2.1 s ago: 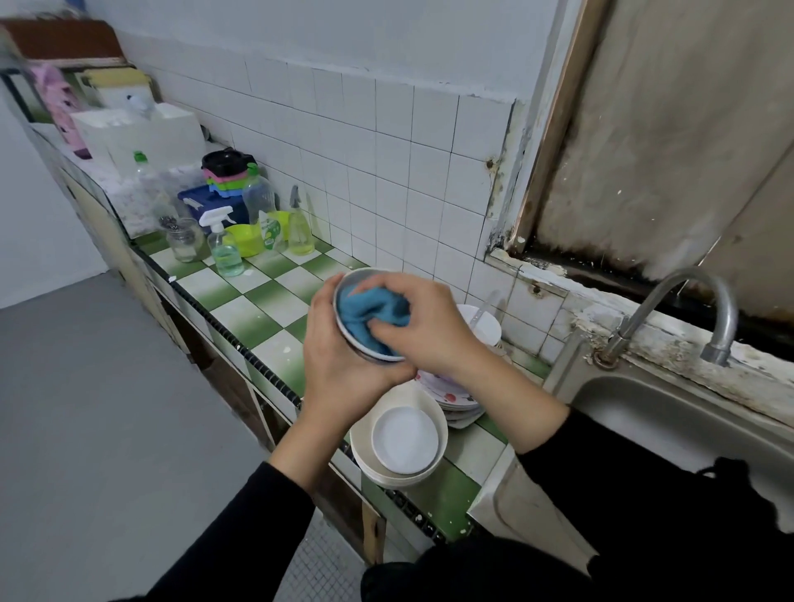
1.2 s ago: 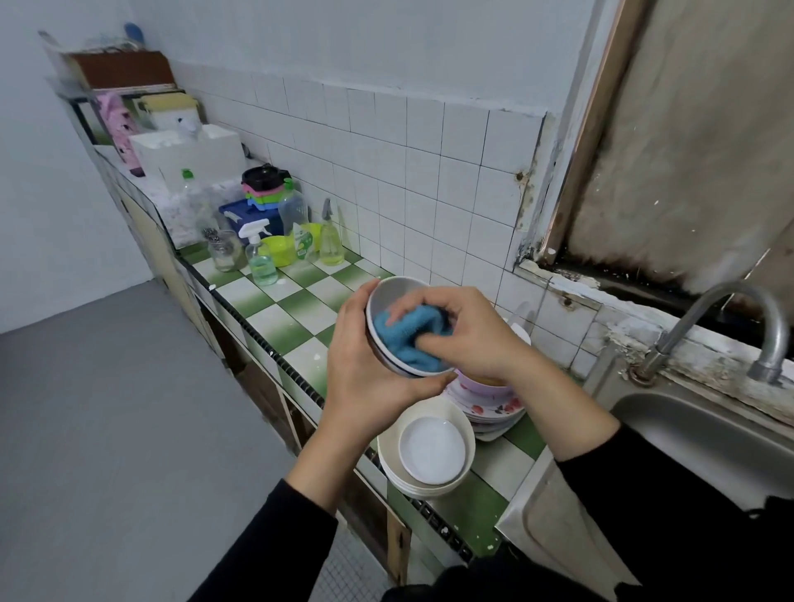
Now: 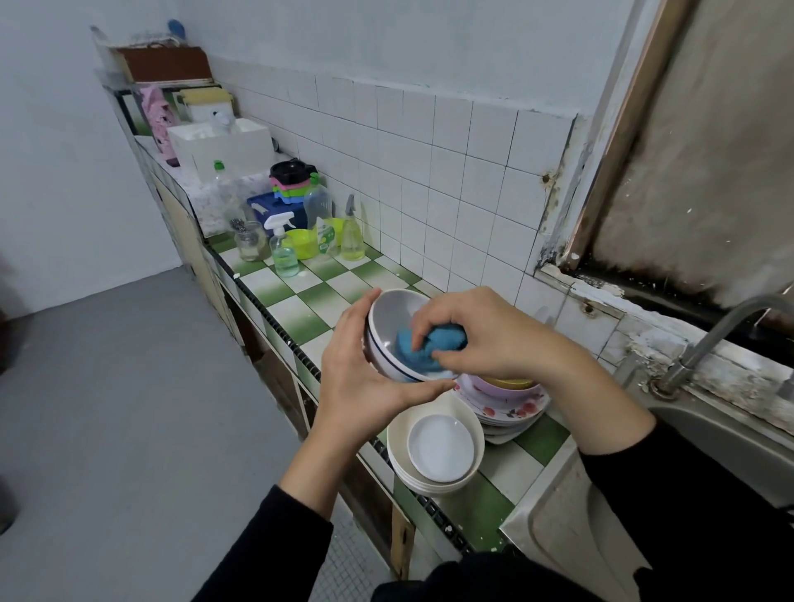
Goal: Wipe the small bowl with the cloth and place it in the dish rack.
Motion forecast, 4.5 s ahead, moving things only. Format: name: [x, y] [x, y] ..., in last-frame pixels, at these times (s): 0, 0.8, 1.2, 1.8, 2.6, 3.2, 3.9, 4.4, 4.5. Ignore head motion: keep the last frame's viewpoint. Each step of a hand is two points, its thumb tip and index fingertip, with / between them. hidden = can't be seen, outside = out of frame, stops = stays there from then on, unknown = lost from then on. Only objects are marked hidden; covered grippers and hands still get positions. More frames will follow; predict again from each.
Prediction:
small white bowl with blue stripes: [406, 336] [396, 342] [398, 336] [420, 332] [399, 324] [400, 323] [441, 338] [425, 335] [430, 355]
blue cloth: [429, 345] [421, 353] [414, 346] [433, 309] [427, 334] [428, 321] [487, 290] [496, 303] [453, 316]
left hand: [455, 383]/[391, 291] [440, 384]/[376, 293] [442, 378]/[381, 285] [458, 376]/[405, 272] [438, 368]/[382, 272] [428, 350]/[379, 277] [401, 333]/[411, 286] [424, 326]/[426, 289] [435, 330]/[447, 288]
right hand: [432, 349]/[407, 338] [433, 359]/[427, 357] [406, 348]/[402, 335] [425, 312]/[405, 300] [444, 330]/[424, 339] [438, 372]/[386, 313] [490, 324]/[455, 280] [452, 297]/[463, 272] [422, 319]/[417, 295]

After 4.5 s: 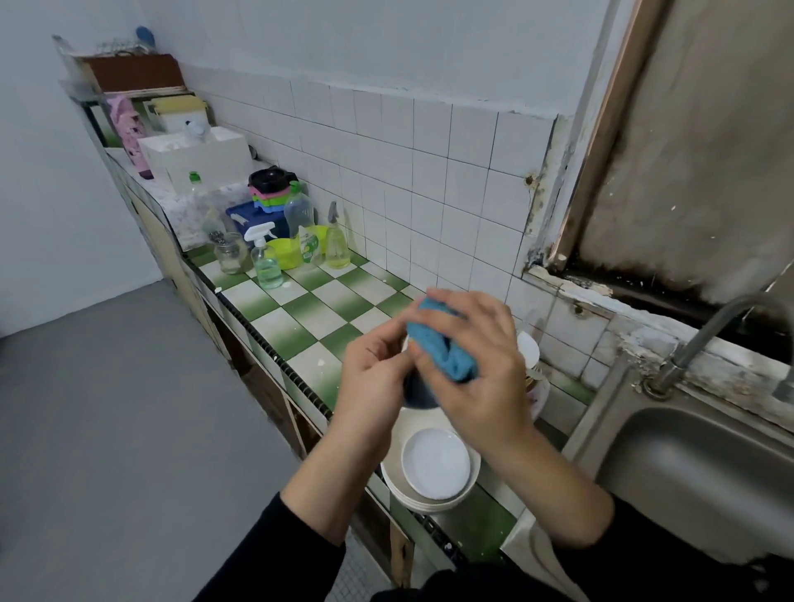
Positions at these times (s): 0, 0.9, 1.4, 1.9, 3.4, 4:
small white bowl with blue stripes: [419, 379] [408, 328] [392, 325] [388, 313] [385, 341] [406, 344]
blue cloth: [440, 340] [449, 341] [445, 348] [431, 350] [401, 402] [472, 347]
left hand: [423, 352]/[433, 306] [406, 311]/[400, 272] [355, 302]/[359, 277] [343, 296]/[354, 273] [351, 301]/[358, 293] [376, 296]/[383, 300]
right hand: [408, 344]/[401, 319] [422, 312]/[426, 288] [440, 309]/[445, 283] [403, 344]/[414, 314] [375, 396]/[385, 348] [459, 306]/[435, 282]

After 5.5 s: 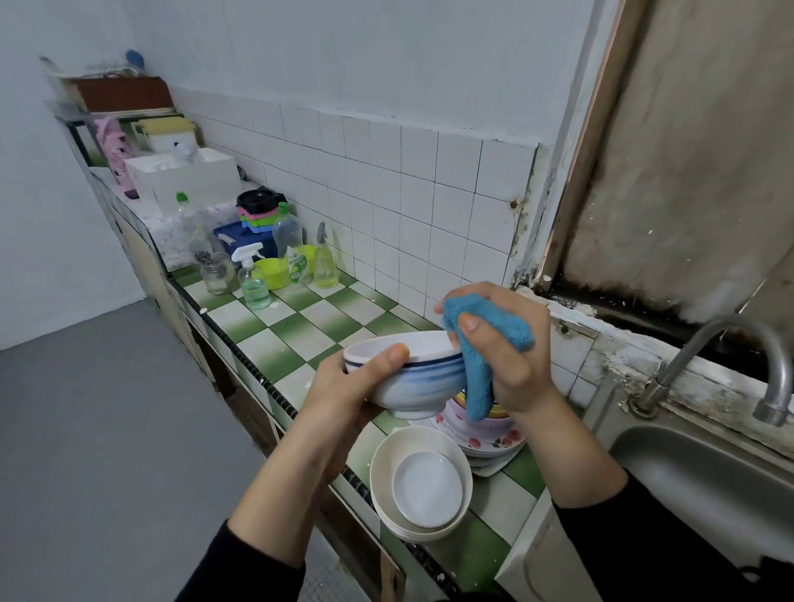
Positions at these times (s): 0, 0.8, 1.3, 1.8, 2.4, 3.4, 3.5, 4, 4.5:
small white bowl with blue stripes: [409, 374] [386, 364] [374, 378] [353, 372] [368, 374] [366, 350] [368, 349] [379, 366] [359, 364]
blue cloth: [484, 339] [400, 370] [405, 401] [373, 394] [380, 382] [391, 372] [395, 360] [392, 358] [358, 352]
left hand: [420, 372]/[412, 342] [451, 427]/[377, 306] [417, 449]/[353, 310] [398, 437]/[331, 307] [419, 440]/[354, 309] [411, 412]/[348, 286] [414, 410]/[349, 286] [423, 423]/[356, 299] [406, 414]/[332, 302]
right hand: [465, 304]/[442, 302] [396, 393]/[375, 346] [436, 377]/[381, 385] [416, 372]/[348, 377] [365, 404]/[350, 389] [400, 384]/[376, 382] [410, 360]/[379, 359] [400, 352]/[368, 350] [361, 353]/[331, 342]

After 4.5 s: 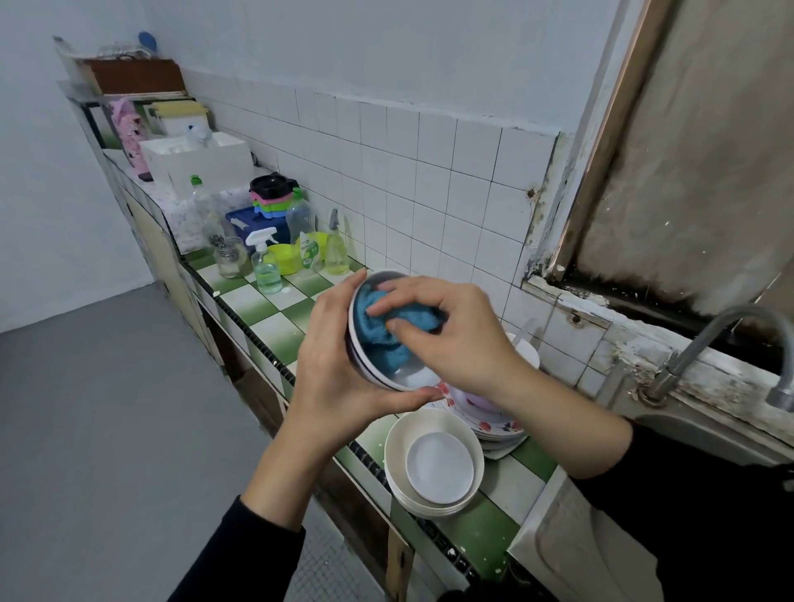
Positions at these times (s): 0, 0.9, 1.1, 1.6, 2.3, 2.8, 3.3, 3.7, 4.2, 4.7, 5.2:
small white bowl with blue stripes: [392, 335] [359, 344] [393, 362] [684, 483] hidden hidden hidden outside outside outside outside
blue cloth: [392, 324] [445, 427] [452, 459] outside hidden hidden hidden hidden outside outside outside
left hand: [439, 382]/[366, 277] [367, 352]/[344, 311] [388, 346]/[390, 340] [698, 574]/[612, 438] unknown
right hand: [394, 325]/[368, 312] [418, 360]/[419, 308] [404, 416]/[436, 308] [680, 547]/[763, 439] unknown

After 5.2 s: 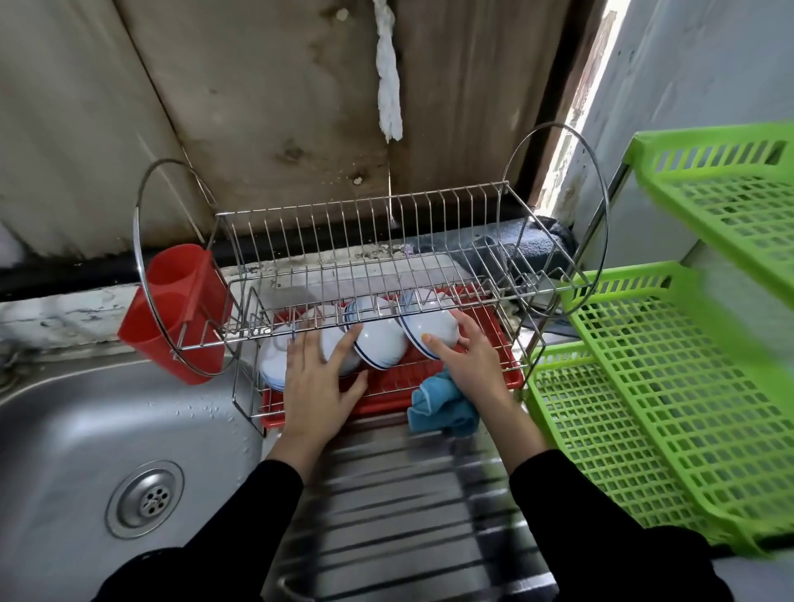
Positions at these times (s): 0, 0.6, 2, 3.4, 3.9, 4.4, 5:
blue cloth: [442, 406] [453, 429] outside outside outside outside outside
left hand: [364, 367]/[353, 320] [359, 384]/[336, 335] outside outside outside outside outside
right hand: [422, 336]/[447, 308] [438, 374]/[461, 326] outside outside outside outside outside

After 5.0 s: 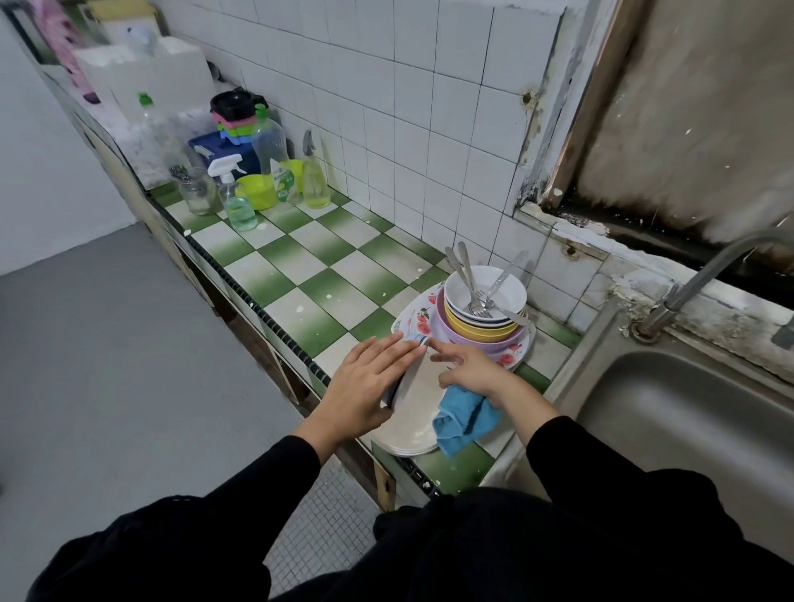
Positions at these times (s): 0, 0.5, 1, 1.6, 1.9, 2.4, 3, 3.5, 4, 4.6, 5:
blue cloth: [464, 418] [460, 412] [430, 343] [431, 316] [437, 308] [404, 300] [373, 312] [352, 286] [357, 314] [386, 314] [373, 297]
small white bowl with blue stripes: [403, 370] [423, 360] [421, 351] [428, 309] [437, 304] [406, 306] [364, 295] [341, 265] [341, 291] [369, 289] [370, 274]
left hand: [392, 414]/[419, 347] [407, 405]/[443, 329] [435, 396]/[407, 310] [453, 366]/[421, 259] [467, 363]/[430, 254] [438, 361]/[396, 250] [403, 362]/[348, 236] [393, 329]/[323, 210] [388, 354]/[320, 234] [406, 358]/[351, 223] [405, 340]/[348, 209]
right hand: [442, 384]/[426, 338] [440, 372]/[429, 324] [434, 319]/[433, 313] [417, 330]/[415, 291] [435, 320]/[410, 284] [399, 305]/[371, 266] [373, 320]/[328, 294] [362, 294]/[317, 276] [368, 319]/[319, 321] [400, 314]/[357, 314] [353, 284]/[338, 299]

